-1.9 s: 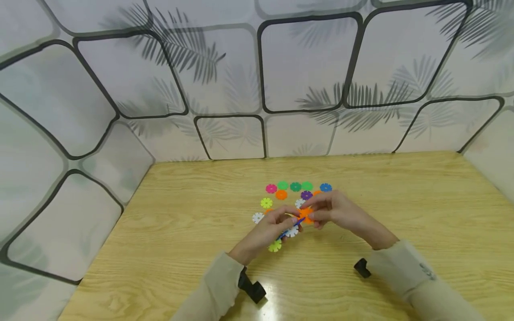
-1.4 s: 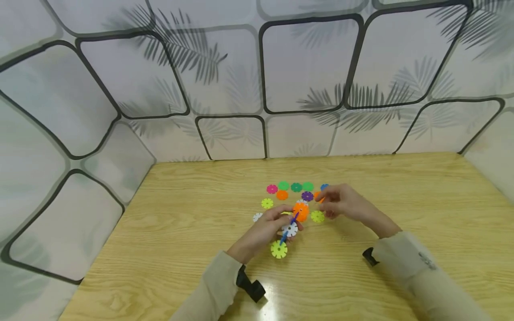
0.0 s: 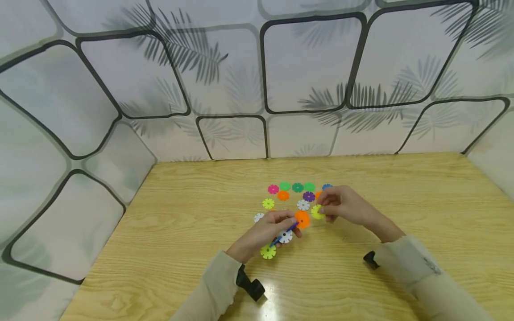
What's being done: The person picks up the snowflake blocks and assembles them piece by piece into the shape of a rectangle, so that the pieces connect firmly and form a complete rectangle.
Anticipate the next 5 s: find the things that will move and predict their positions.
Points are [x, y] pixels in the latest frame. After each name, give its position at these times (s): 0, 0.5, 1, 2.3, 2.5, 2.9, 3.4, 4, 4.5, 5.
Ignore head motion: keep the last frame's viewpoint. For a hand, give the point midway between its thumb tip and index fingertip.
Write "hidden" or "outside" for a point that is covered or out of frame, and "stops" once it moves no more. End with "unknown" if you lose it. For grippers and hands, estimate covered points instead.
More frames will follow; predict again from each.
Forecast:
yellow snowflake block: [317, 212] [313, 214] [311, 216] [306, 211] stops
right hand: [318, 209] [316, 212] [315, 214] [328, 193] [330, 191] [329, 187] [325, 188] [326, 189] [325, 188] [319, 191]

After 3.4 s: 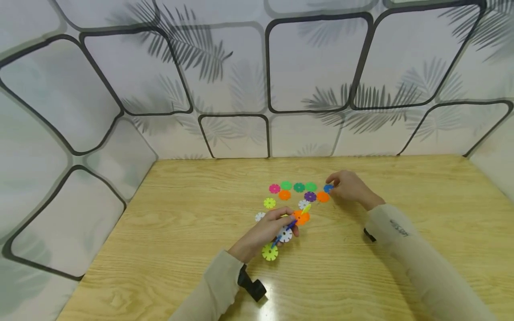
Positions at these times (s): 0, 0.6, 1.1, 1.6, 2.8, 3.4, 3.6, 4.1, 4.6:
blue snowflake block: [328, 188] [330, 189] [331, 189] [325, 194] [315, 204] [314, 203] [313, 205] [310, 204] [310, 200]
right hand: [327, 189] [328, 189] [327, 188] [321, 191] [313, 200] [312, 200] [311, 201] [308, 202] [309, 197]

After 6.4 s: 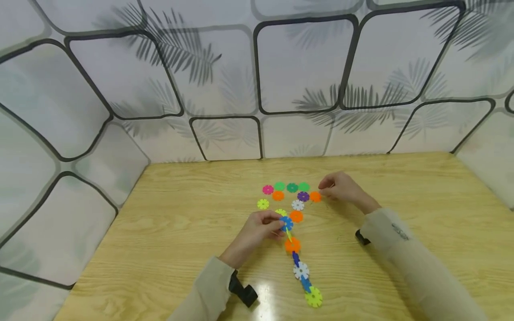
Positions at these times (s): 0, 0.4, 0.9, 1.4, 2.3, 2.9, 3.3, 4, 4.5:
orange snowflake block: [315, 196] [314, 196] [318, 200] [314, 204] [305, 214] [305, 215] [301, 216] [298, 219] [296, 219]
right hand: [319, 190] [315, 196] [315, 197] [312, 201] [305, 214] [305, 216] [302, 217] [300, 222] [299, 223]

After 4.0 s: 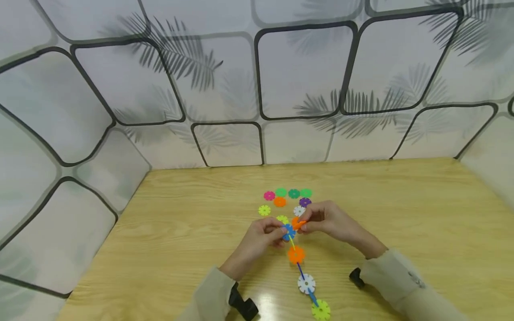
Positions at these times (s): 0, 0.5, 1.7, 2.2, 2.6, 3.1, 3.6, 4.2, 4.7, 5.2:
chain of yellow, blue, white and navy snowflake blocks: [306, 284] [300, 284] [300, 284] [304, 283] [302, 269] [301, 265] [299, 264] [298, 263] [287, 263] [293, 261]
orange snowflake block: [296, 255] [293, 254] [283, 243] [283, 245] [284, 244] [284, 241] [286, 240] [288, 239] [286, 238] [293, 235]
yellow snowflake block: [292, 243] [290, 241] [278, 234] [277, 235] [277, 235] [278, 232] [280, 230] [283, 229] [281, 227] [289, 225]
blue snowflake block: [288, 232] [287, 231] [273, 223] [272, 225] [272, 225] [273, 223] [275, 222] [279, 218] [278, 216] [287, 214]
orange snowflake block: [300, 225] [298, 224] [279, 218] [280, 220] [280, 220] [280, 216] [282, 215] [288, 213] [288, 213] [295, 212]
left hand: [287, 229] [286, 227] [273, 221] [271, 222] [271, 223] [272, 220] [274, 218] [281, 221] [281, 221] [289, 219]
right hand: [302, 228] [300, 228] [298, 247] [301, 280] [300, 268] [298, 264] [297, 264] [295, 262] [299, 254] [312, 198]

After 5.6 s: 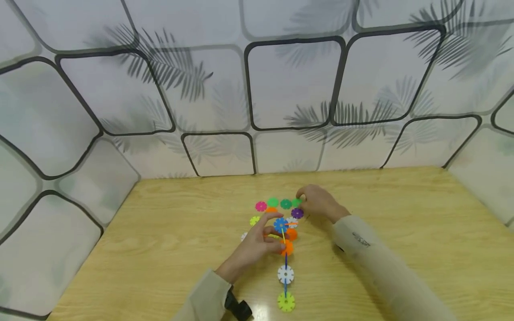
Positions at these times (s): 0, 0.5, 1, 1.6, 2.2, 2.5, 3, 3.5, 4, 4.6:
chain of yellow, blue, white and navy snowflake blocks: [286, 275] [286, 275] [291, 277] [296, 278] [282, 277] [276, 278] [274, 282] [273, 284] [273, 284] [266, 278]
orange snowflake block: [287, 247] [288, 247] [289, 250] [291, 254] [284, 252] [281, 253] [277, 255] [276, 255] [275, 256] [268, 251]
yellow snowflake block: [284, 235] [286, 235] [288, 238] [290, 242] [286, 240] [281, 242] [276, 244] [274, 245] [274, 246] [266, 242]
blue snowflake block: [281, 226] [284, 225] [288, 226] [290, 231] [285, 228] [280, 228] [273, 231] [272, 231] [271, 231] [263, 228]
orange snowflake block: [290, 224] [291, 226] [289, 228] [280, 231] hidden hidden hidden hidden hidden [277, 230]
light green snowflake block: [296, 203] [306, 204] [308, 222] [309, 222] [309, 223] [305, 227] [298, 228] [294, 229] [291, 231] [285, 228]
right hand: [298, 202] [305, 202] [307, 217] [309, 218] [307, 219] [305, 223] [297, 224] [294, 227] [292, 229] [307, 205]

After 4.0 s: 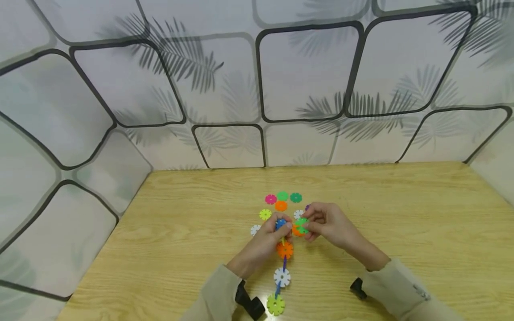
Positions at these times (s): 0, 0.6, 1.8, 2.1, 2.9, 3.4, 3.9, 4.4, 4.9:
chain of yellow, blue, white and navy snowflake blocks: [282, 277] [275, 272] stops
orange snowflake block: [285, 250] [278, 245] [275, 243] [274, 242] [274, 243] [275, 243] [276, 243] [273, 241] [272, 241]
yellow snowflake block: [284, 240] [275, 236] [272, 234] [272, 232] [272, 234] [273, 235] [274, 236] [271, 232] [270, 232]
blue snowflake block: [281, 226] [273, 222] [269, 219] [268, 219] [269, 219] [270, 220] [271, 221] [267, 219] [267, 218]
light green snowflake block: [302, 226] [295, 223] [290, 218] [290, 218] [290, 218] [291, 218] [291, 218] [287, 216] [287, 215]
purple snowflake block: [308, 208] [308, 208] [315, 208] [313, 208] [304, 219] [302, 217] [301, 217] [295, 214] [296, 212]
left hand: [291, 222] [285, 221] [282, 216] stops
right hand: [302, 224] [317, 200] [314, 205] [313, 206] [308, 220] [303, 220] [302, 221] [297, 218] [304, 214]

